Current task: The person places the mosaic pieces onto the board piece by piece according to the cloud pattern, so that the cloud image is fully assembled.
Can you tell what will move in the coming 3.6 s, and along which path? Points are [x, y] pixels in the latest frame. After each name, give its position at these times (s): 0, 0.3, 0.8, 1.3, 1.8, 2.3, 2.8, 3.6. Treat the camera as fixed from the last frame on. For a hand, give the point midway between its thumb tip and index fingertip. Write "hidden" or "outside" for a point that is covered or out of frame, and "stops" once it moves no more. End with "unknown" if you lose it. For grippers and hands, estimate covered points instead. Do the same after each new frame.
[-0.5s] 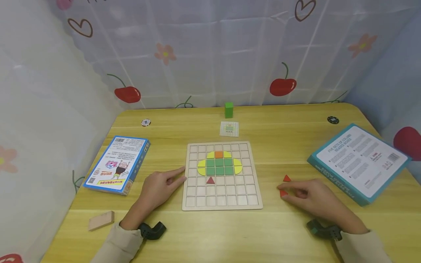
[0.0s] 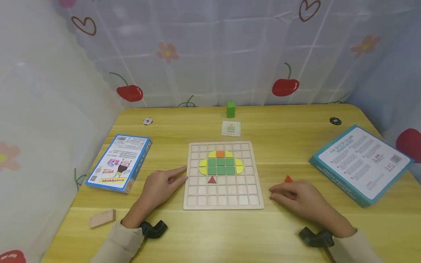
red triangle mosaic piece: [277, 196] [273, 197] [272, 194] [268, 196] [240, 186] [221, 180] stops
right hand: [272, 196] [272, 198] [274, 196] [268, 196] [241, 186] [221, 180] [256, 181] [289, 177]

